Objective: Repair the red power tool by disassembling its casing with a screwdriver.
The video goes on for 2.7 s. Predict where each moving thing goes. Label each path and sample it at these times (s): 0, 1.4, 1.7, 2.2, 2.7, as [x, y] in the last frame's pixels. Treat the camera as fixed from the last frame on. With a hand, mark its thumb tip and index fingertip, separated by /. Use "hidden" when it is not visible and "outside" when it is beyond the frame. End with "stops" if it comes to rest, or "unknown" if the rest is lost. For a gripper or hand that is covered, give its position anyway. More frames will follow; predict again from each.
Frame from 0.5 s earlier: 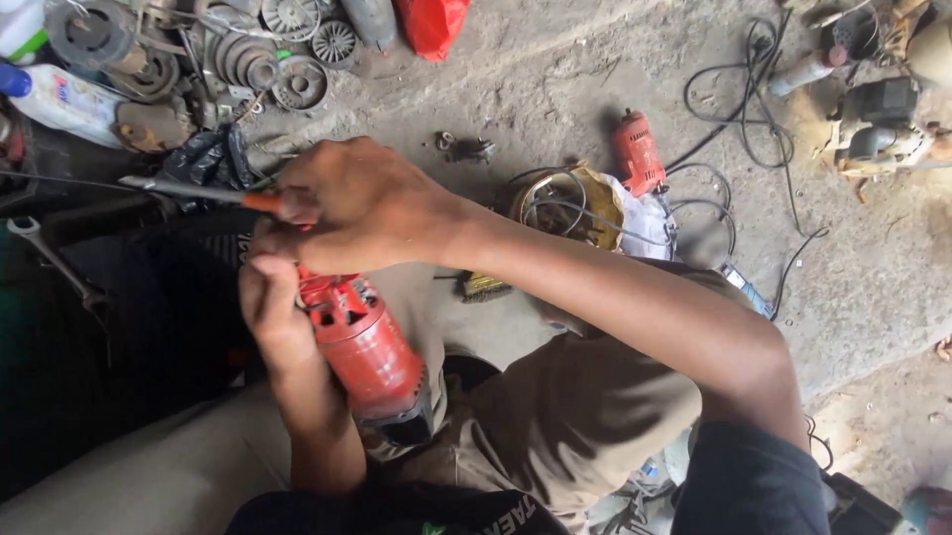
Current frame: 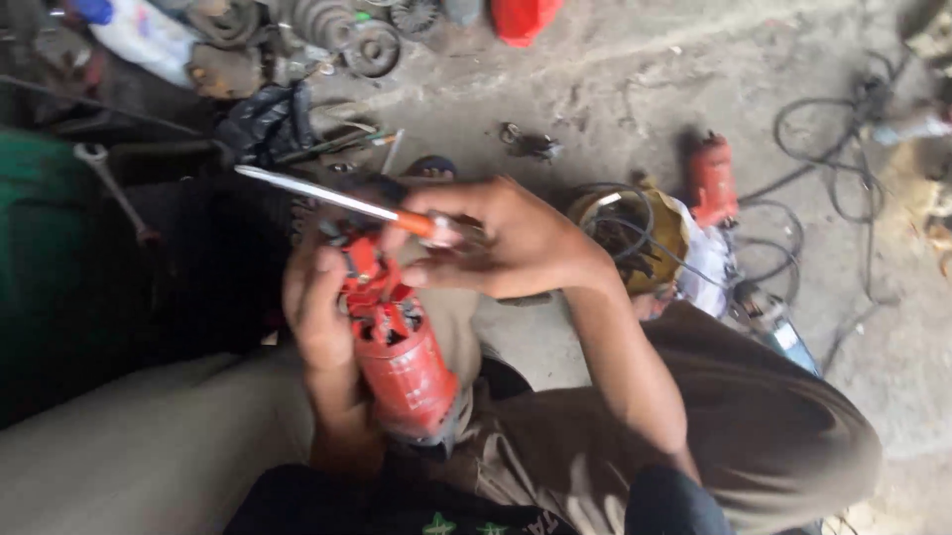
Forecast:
red power tool with exposed switch end: [399, 354] [451, 389] [450, 383] [453, 385] [467, 389]
orange-handled screwdriver: [379, 214] [535, 282] [489, 289] [471, 308] [493, 310]
left hand: [332, 259]/[348, 207] [431, 272]/[482, 225] [429, 269]/[473, 223] [440, 276]/[479, 229] [451, 274]/[488, 223]
right hand: [403, 287]/[392, 252] [493, 305]/[499, 298] [463, 302]/[469, 295] [478, 298]/[470, 298] [495, 318]/[498, 310]

